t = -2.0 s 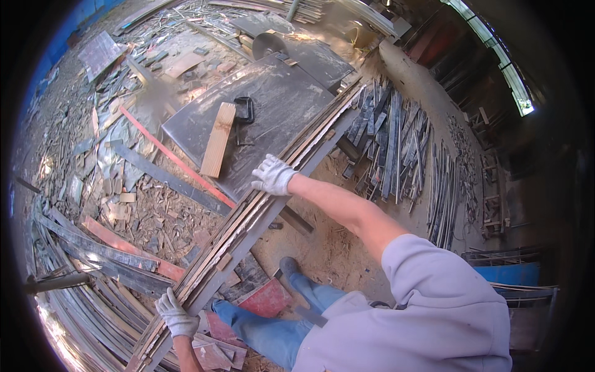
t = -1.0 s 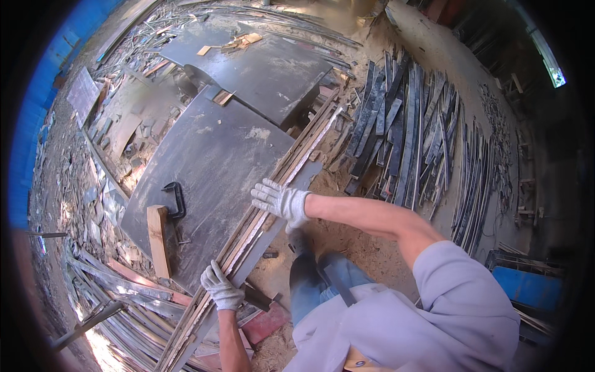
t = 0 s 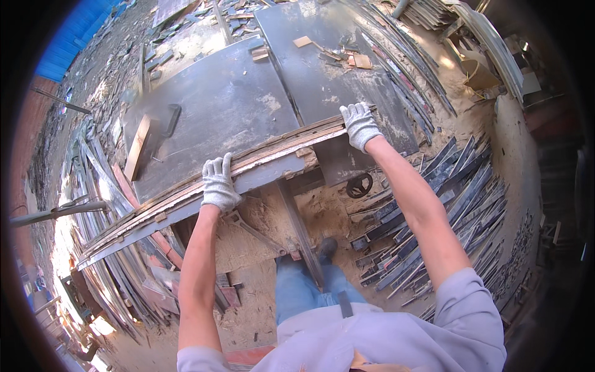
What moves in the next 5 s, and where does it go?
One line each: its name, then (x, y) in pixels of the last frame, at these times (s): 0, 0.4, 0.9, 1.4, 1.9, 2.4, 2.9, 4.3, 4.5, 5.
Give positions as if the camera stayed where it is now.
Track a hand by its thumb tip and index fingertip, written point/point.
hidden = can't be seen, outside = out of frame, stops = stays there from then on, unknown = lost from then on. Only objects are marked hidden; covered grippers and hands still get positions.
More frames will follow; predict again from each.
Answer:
bundle of long plywood strips: (221, 177) (221, 173) (220, 170) (189, 178) (212, 236) (235, 288) stops
sliding saw table: (214, 116) (210, 113) (211, 113) (208, 113) (232, 155) (252, 214) (254, 195) stops
mottled dark plywood offcut: hidden hidden hidden (341, 124) (350, 108) (336, 180) (318, 176) (325, 121) (356, 130) (405, 218)
left hand: (236, 191)/(227, 154) (232, 183)/(226, 149) (232, 179)/(226, 146) (236, 180)/(221, 140) (256, 232)/(246, 199) (284, 284)/(275, 260) (303, 211)/(280, 181) (271, 136)/(251, 126) (266, 146)/(250, 136) (282, 310)/(279, 257)
right hand: (353, 129)/(343, 106) (349, 122)/(342, 104) (349, 118)/(342, 100) (374, 147)/(373, 121) (373, 137)/(376, 117) (370, 180)/(362, 176) (348, 181)/(343, 154) (328, 133)/(337, 118) (362, 133)/(357, 135) (429, 209)/(420, 213)

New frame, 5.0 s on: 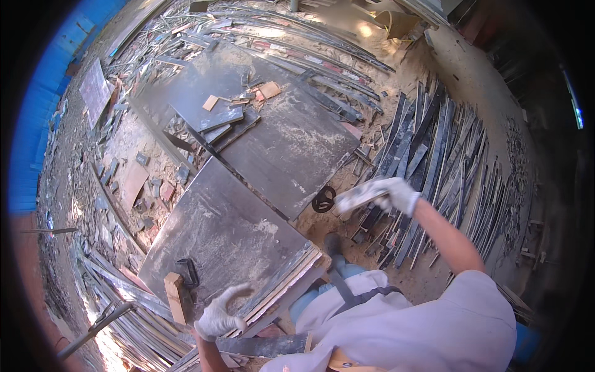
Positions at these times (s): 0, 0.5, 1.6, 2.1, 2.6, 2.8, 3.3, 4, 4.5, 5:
long dark plywood strip: (237, 346) (238, 332) (238, 265) stops
short dark plywood offcut: (217, 134) (217, 134) (257, 185) (247, 185) (237, 181) (232, 177) (261, 192) hidden hidden hidden
wide dark plywood offcut: (221, 119) (221, 119) (221, 119) (221, 119) (221, 119) (221, 119) (221, 119) (221, 119) (247, 120) (296, 171)
left hand: (246, 324)/(243, 282) (268, 344)/(258, 318) (257, 205)/(250, 195) (250, 205)/(230, 189) (235, 201)/(220, 186) (231, 197)/(216, 183) (261, 209)/(244, 187) (264, 239)/(244, 229) (263, 236)/(242, 229) (282, 182)/(269, 171)
right hand: (376, 176)/(372, 184) (335, 130)/(333, 125) (278, 188)/(279, 175) (268, 177)/(254, 161) (257, 172)/(242, 160) (251, 167)/(237, 155) (269, 196)/(272, 181) (255, 123)/(246, 102) (265, 108)/(263, 115) (320, 155)/(303, 162)

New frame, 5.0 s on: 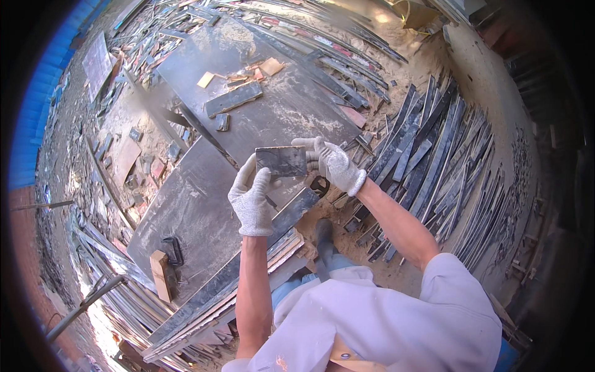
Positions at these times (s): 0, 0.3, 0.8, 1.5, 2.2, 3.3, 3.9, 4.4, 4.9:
bundle of long plywood strips: (228, 302) (228, 302) (228, 302) (228, 302) (228, 302) (228, 302) (217, 294) (199, 309) (202, 323)
long dark plywood strip: (232, 270) (232, 270) (232, 270) (232, 270) (232, 270) (219, 266) hidden hidden hidden
wide dark plywood offcut: (282, 161) (307, 177) (319, 192) hidden hidden hidden hidden hidden hidden
narrow dark plywood offcut: (233, 99) (233, 99) (233, 99) (233, 99) (259, 116) hidden hidden hidden hidden
left hand: (268, 169)/(256, 155) (283, 183)/(281, 170) (288, 194)/(286, 181) (241, 244)/(232, 239) (240, 221)/(230, 213) (233, 252)/(226, 242) (230, 276)/(220, 271) (241, 290)/(220, 275) (201, 336)/(205, 321)
right hand: (311, 143)/(294, 149) (321, 184)/(316, 184) (330, 194)/(329, 202) (308, 119)/(307, 99) (290, 110)/(287, 113) (522, 197)/(517, 188) (289, 189)/(291, 187) (300, 245)/(275, 216) (367, 218)/(343, 198)

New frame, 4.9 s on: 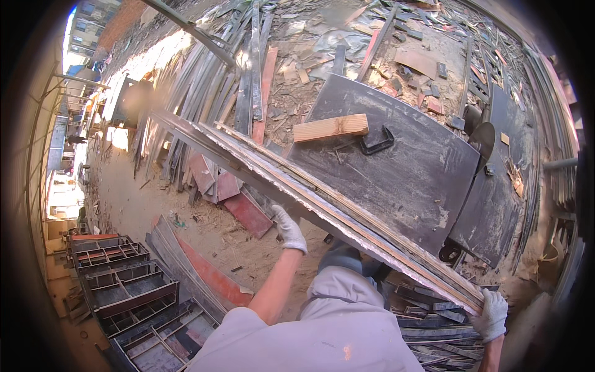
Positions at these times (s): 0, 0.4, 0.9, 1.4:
bundle of long plywood strips: (330, 212) (410, 279) outside outside
left hand: (283, 204)/(291, 197) (315, 183)/(342, 177) (403, 278)/(419, 279) outside
right hand: (468, 310)/(483, 291) (452, 347)/(469, 331) outside outside

